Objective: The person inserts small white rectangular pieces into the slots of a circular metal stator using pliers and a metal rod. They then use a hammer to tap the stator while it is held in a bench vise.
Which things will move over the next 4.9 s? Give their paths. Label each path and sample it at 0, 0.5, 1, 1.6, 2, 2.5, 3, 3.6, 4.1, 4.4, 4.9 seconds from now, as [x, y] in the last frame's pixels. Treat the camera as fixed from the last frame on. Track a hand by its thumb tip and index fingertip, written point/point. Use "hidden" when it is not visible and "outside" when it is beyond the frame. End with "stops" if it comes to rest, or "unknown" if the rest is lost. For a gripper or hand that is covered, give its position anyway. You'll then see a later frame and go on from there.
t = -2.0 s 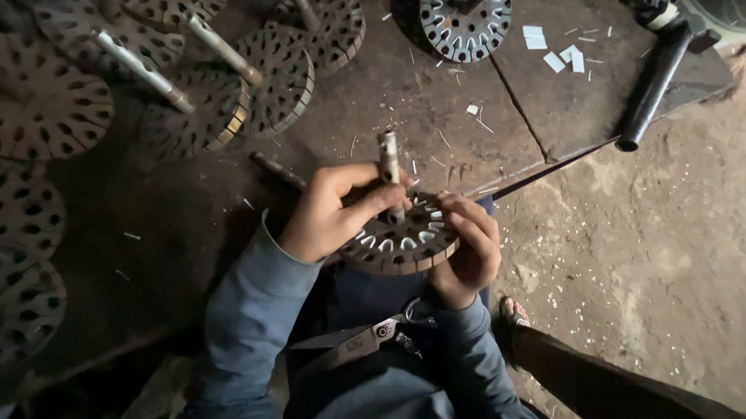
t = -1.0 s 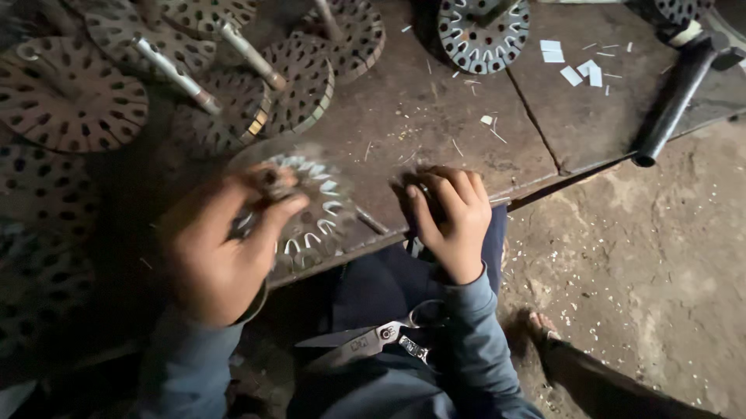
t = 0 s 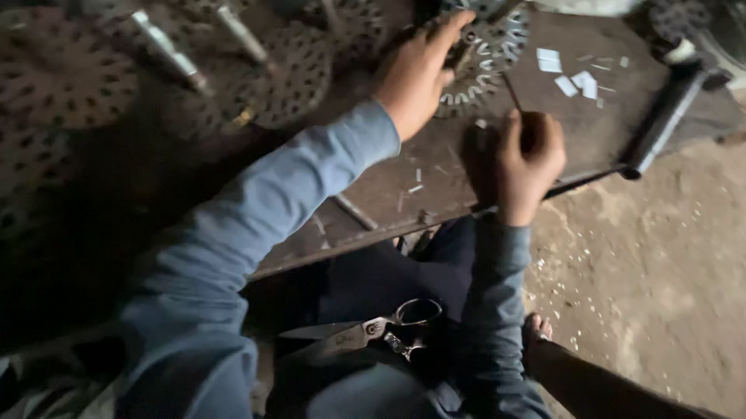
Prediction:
grey slotted stator with shaft: [11, 261] [11, 261] [11, 261] outside [64, 281] [129, 244] [127, 225] [155, 210] [236, 159] stops
rusty slotted stator with shaft: [26, 169] [26, 169] [26, 169] [26, 169] [26, 169] [26, 169] [26, 169] [26, 169] [26, 169] [26, 169] outside
left hand: [455, 66]/[472, 12] [119, 179]/[93, 157] outside outside outside [84, 224]/[64, 208] [70, 202]/[22, 194] [123, 203]/[82, 187] [190, 177]/[179, 152] outside outside
right hand: [513, 113]/[517, 126] [497, 128]/[504, 130] [498, 137]/[508, 139] [488, 138]/[494, 135] [487, 148]/[502, 147] [492, 153]/[504, 151] [487, 150]/[494, 146] [489, 148]/[501, 146] stops

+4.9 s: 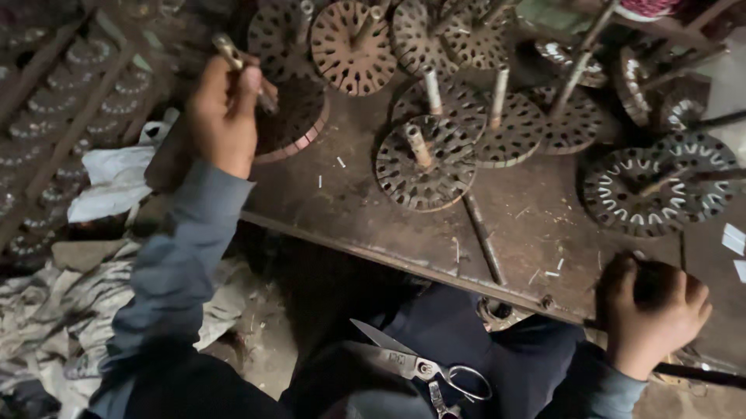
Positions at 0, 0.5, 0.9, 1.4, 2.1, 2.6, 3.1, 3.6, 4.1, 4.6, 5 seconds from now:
rusty slotted stator with shaft: [280, 116] [310, 139] [343, 156] [371, 162] [363, 166] stops
dark slotted stator with silver shaft: [283, 41] [283, 41] [283, 41] [283, 41] [284, 59] [220, 135] [238, 249] [447, 342] outside outside outside
large metal scissors: [421, 368] [421, 368] [421, 368] [421, 368] [421, 368] [421, 368] [421, 368] [421, 368] [421, 368] [421, 368] [425, 383]
left hand: [253, 76]/[254, 71] [252, 102]/[273, 107] [294, 104]/[315, 98] [367, 135]/[372, 121] [271, 54]/[270, 57] [231, 134]/[211, 110] [267, 224]/[251, 197] [427, 327]/[439, 292] [532, 347]/[567, 396] [499, 385]/[523, 381] [430, 410]/[438, 394]
right hand: [634, 281]/[653, 284] [635, 284]/[656, 290] [633, 282]/[649, 285] [633, 283]/[650, 286] [631, 288]/[658, 291] [625, 286]/[644, 285] [631, 288]/[656, 293] [463, 377]/[508, 309] outside [566, 412]/[590, 381] outside

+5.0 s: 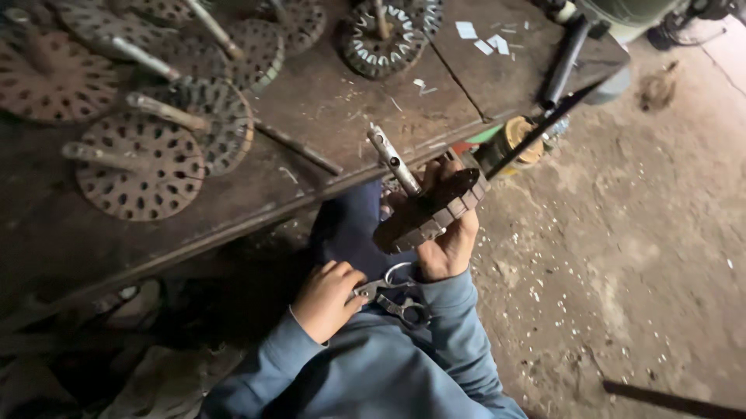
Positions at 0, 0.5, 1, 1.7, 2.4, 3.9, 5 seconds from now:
dark slotted stator with silver shaft: [430, 209] [440, 209] [422, 211] [405, 222] outside [72, 197] [72, 197]
rusty slotted stator with shaft: outside outside outside outside outside outside [349, 144]
left hand: [368, 299]/[365, 284] [381, 276]/[379, 260] [411, 221]/[402, 193] [379, 252]/[368, 222] [12, 198]/outside outside [279, 141]/[303, 161]
right hand: [455, 191]/[448, 170] [488, 194]/[455, 178] [479, 199]/[448, 180] [446, 200]/[424, 176] [373, 235]/[360, 235] [429, 192]/[422, 175] [375, 107]/[377, 109]

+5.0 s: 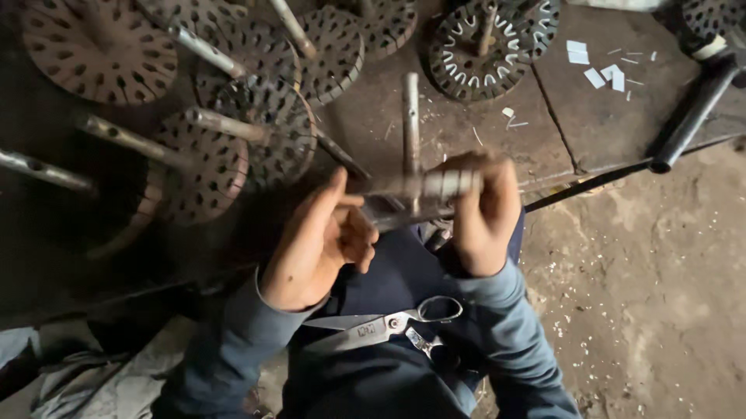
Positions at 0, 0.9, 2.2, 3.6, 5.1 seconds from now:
rusty slotted stator with shaft: [414, 186] [430, 96] stops
large metal scissors: [390, 325] [390, 325] [507, 353] [457, 249] [466, 239]
small white insulation paper piece: [594, 78] [594, 78] [512, 204] [477, 183] hidden
left hand: [339, 185]/[361, 210] [354, 172]/[332, 143] [520, 217]/[499, 197] [473, 182]/[479, 169] [448, 242]/[447, 236]
right hand: [464, 176]/[463, 171] [472, 223]/[471, 211] [489, 373]/[498, 357] [440, 241]/[456, 238] [446, 266]/[453, 259]

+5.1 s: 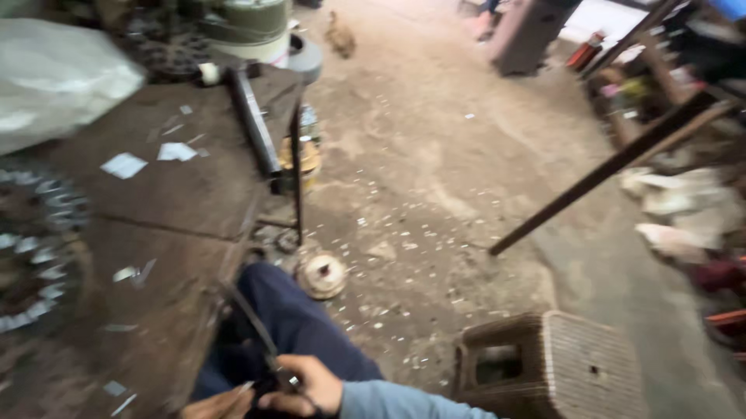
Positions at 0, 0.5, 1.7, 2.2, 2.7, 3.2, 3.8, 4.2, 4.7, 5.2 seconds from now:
large metal scissors: [263, 343] [272, 365] outside [286, 403] [288, 379] [304, 410] outside outside stops
small white insulation paper piece: hidden [209, 399] [229, 393] hidden hidden hidden hidden hidden hidden hidden
left hand: [241, 388]/[234, 386] [199, 405]/[197, 392] [231, 402]/[221, 382] [244, 398]/[232, 382] [277, 354]/[266, 345] [309, 394]/[309, 367] [301, 405]/[301, 384] [279, 395]/[280, 383] outside/[276, 414] outside
right hand: [261, 409]/[263, 390] outside/[264, 399] outside unknown

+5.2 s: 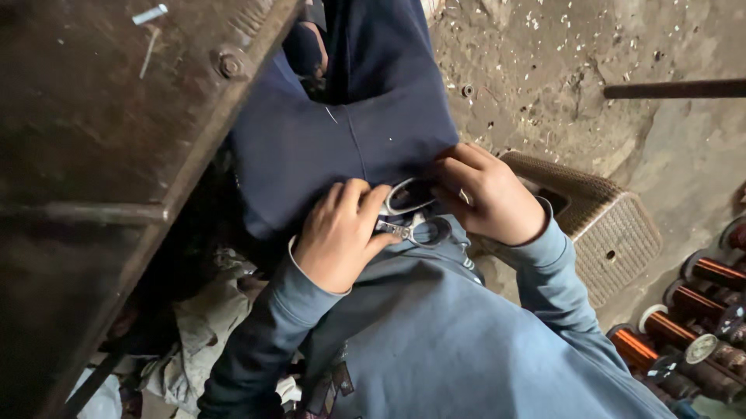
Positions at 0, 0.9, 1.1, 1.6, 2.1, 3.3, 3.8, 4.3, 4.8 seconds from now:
large metal scissors: [382, 226] [385, 284] [385, 284] [386, 281] [391, 270] [402, 252] [399, 277] stops
left hand: [395, 238]/[383, 190] [401, 312]/[403, 293] [400, 311]/[402, 292] [397, 306]/[398, 287] [394, 282]/[393, 263] [404, 263]/[410, 245] [405, 293]/[415, 278] [404, 295]/[414, 283] [399, 301]/[402, 292]
right hand: [442, 195]/[434, 175] [444, 152]/[437, 119] [406, 191]/[378, 169] [359, 135]/[330, 80] [427, 136]/[419, 82] [497, 120]/[490, 90] [467, 240]/[431, 230] [480, 213]/[465, 169] [454, 210]/[436, 193]

